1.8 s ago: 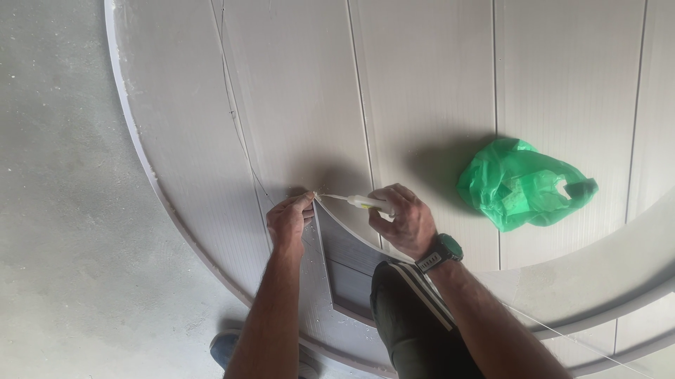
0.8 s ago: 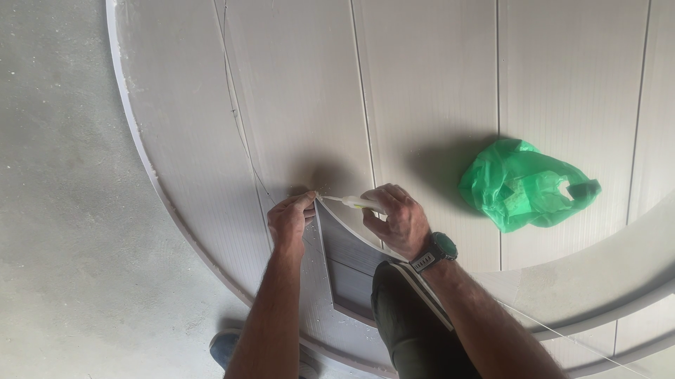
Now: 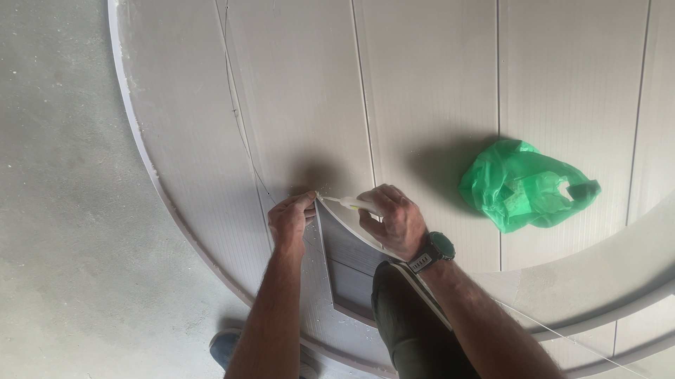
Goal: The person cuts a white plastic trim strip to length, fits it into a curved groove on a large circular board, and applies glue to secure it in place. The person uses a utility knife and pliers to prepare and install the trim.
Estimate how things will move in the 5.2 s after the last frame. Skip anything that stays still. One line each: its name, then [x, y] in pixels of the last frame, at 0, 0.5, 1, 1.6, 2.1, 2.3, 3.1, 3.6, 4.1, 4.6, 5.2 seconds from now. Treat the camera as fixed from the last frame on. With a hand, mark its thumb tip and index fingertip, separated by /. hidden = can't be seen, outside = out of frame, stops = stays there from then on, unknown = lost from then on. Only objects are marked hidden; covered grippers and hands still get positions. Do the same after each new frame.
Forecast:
small white glue bottle: [360, 205] [373, 204] [392, 212] [312, 251] [282, 280] [286, 284] [291, 278] [293, 274] [293, 274] [295, 274] [304, 265]
long white plastic trim strip: [386, 254] [388, 255] [386, 258] [313, 232] stops
left hand: [317, 192]/[313, 193] [315, 193]/[312, 192] [310, 193]/[307, 194] [225, 257]/[230, 244] [201, 295]/[197, 290] [208, 304]/[199, 308] [67, 350]/[77, 341] [56, 357]/[61, 355] [68, 358]/[73, 354] [74, 333]/[81, 364] [101, 326]/[109, 321]
right hand: [359, 209]/[361, 202] [368, 206]/[370, 198] [387, 220]/[390, 206] [309, 265]/[314, 250] [283, 293]/[285, 278] [289, 299]/[290, 284] [297, 292]/[298, 278] [299, 285]/[299, 272] [299, 285]/[300, 273] [300, 284]/[301, 274] [304, 277]/[308, 264]

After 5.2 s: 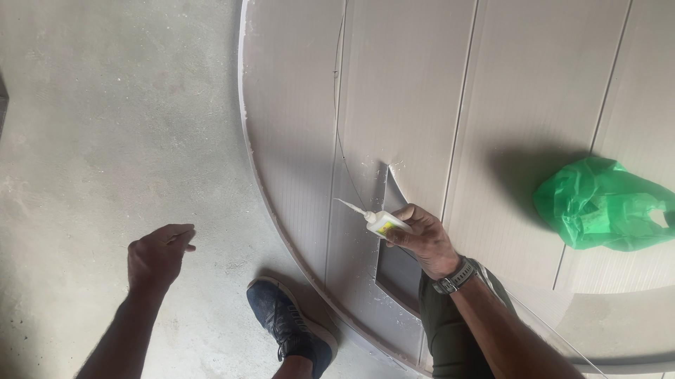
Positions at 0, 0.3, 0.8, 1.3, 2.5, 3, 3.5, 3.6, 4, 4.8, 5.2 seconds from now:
small white glue bottle: [386, 224] [388, 222] [451, 195] [473, 191] [446, 184] [447, 184] [448, 185] [447, 186] [447, 190] [512, 150] [508, 158]
long white plastic trim strip: [402, 194] [402, 194] [402, 194] [452, 234] [456, 231] [457, 231] [459, 232] [459, 233] [459, 233] [457, 235] [458, 241]
left hand: [185, 234]/[190, 232] [176, 228]/[177, 253] [325, 196]/[325, 197] [396, 166]/[388, 169] [405, 168]/[397, 163] [406, 168]/[398, 163] [406, 168]/[398, 164] [407, 168]/[398, 163] [407, 169]/[397, 164] [404, 169]/[394, 164] [418, 211]/[412, 200]
right hand: [385, 235]/[390, 225] [387, 233]/[393, 223] [447, 204]/[456, 196] [468, 196]/[479, 190] [444, 187]/[454, 182] [445, 187]/[455, 184] [446, 189]/[455, 185] [446, 190]/[456, 185] [446, 194]/[453, 189] [498, 154]/[515, 150] [502, 177]/[534, 167]

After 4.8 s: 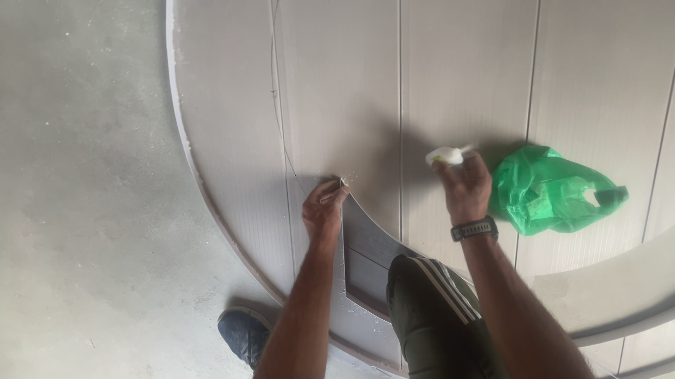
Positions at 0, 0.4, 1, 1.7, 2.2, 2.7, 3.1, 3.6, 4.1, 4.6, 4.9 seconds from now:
long white plastic trim strip: [407, 247] [409, 254] [407, 263] [438, 303] [456, 311] [456, 311] [441, 311] [451, 315] [457, 323] [454, 321] [448, 315]
left hand: [348, 188]/[339, 183] [366, 229]/[361, 218] [371, 228]/[356, 209] [371, 224]/[365, 213] [377, 226]/[365, 212] [374, 227]/[365, 211] [363, 230]/[360, 211] [364, 225]/[363, 208] [362, 229]/[366, 235] [366, 233]/[368, 220] [367, 229]/[362, 212]
right hand: [435, 163]/[450, 156] [447, 181]/[473, 169] [419, 241]/[392, 209] [422, 247]/[396, 210] [424, 250]/[399, 212] [422, 249]/[399, 213] stops

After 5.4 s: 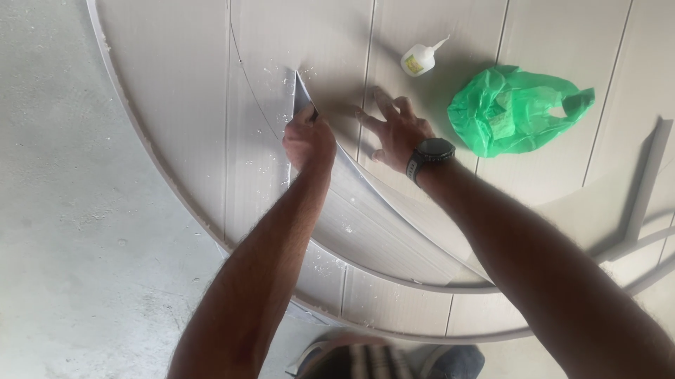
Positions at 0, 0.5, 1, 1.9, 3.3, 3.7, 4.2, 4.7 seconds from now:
long white plastic trim strip: [407, 224] [407, 222] [421, 219] [416, 228] [418, 228] [409, 221] [409, 222] [404, 215]
left hand: [323, 123]/[317, 105] [326, 123]/[322, 108] [357, 135]/[338, 116] [338, 138]/[328, 118] [336, 138]/[323, 123] [340, 136]/[329, 116] [340, 134]/[328, 117] [340, 129]/[327, 115]
right hand: [378, 158]/[358, 114] [382, 158]/[362, 112] [385, 150]/[363, 113] [391, 163]/[385, 143] [493, 115]/[495, 110] [349, 113]/[347, 108] [344, 112]/[348, 113] [346, 124]/[323, 116]

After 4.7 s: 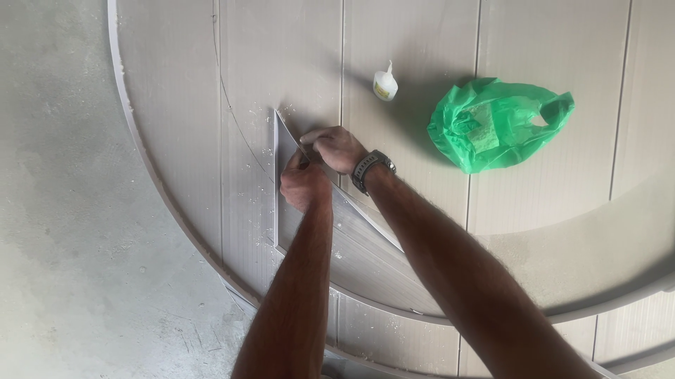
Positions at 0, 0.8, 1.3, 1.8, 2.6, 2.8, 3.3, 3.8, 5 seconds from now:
small white glue bottle: [385, 85] [385, 85] [385, 85] [385, 85] [362, 143] [359, 147] [353, 144] [349, 144] [360, 139]
long white plastic trim strip: [386, 237] [386, 235] [383, 232] [394, 239] [400, 243] stops
right hand: [314, 151]/[295, 145] [317, 148]/[303, 140] [320, 124]/[320, 122] [384, 104]/[411, 90] [360, 148]/[364, 137] [358, 151]/[361, 139] [356, 148]/[355, 136] [355, 148]/[352, 136] [365, 143]/[364, 132]

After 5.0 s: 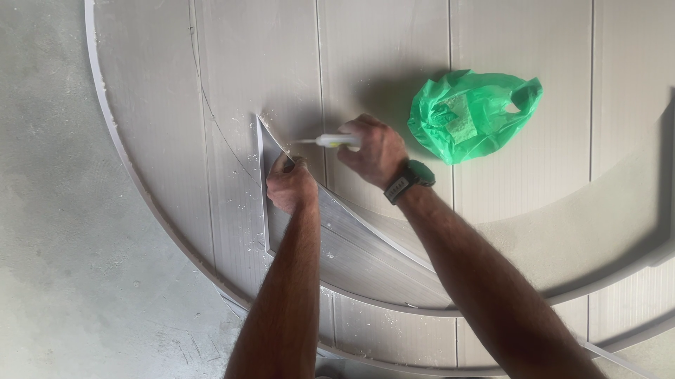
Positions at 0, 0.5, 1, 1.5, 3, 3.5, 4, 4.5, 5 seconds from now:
small white glue bottle: [337, 141] [365, 140] [386, 143] stops
long white plastic trim strip: [385, 239] [385, 238] [386, 236] [388, 238] [403, 240] [407, 244] [402, 244] [395, 289] [395, 289]
left hand: [301, 165]/[288, 151] [301, 164]/[286, 150] [301, 163]/[286, 151] [301, 163]/[287, 151] [301, 164]/[293, 151] [296, 159]/[297, 153] [281, 189]/[267, 177] [205, 281]/[210, 278] [190, 258]/[199, 270]
right hand: [343, 145]/[341, 134] [362, 153]/[370, 135] [380, 149]/[395, 139] [391, 206]/[400, 191] [473, 228]/[471, 205] [490, 271]/[491, 257] [467, 257]/[481, 250] [351, 366]/[352, 363] [296, 376]/[303, 359]

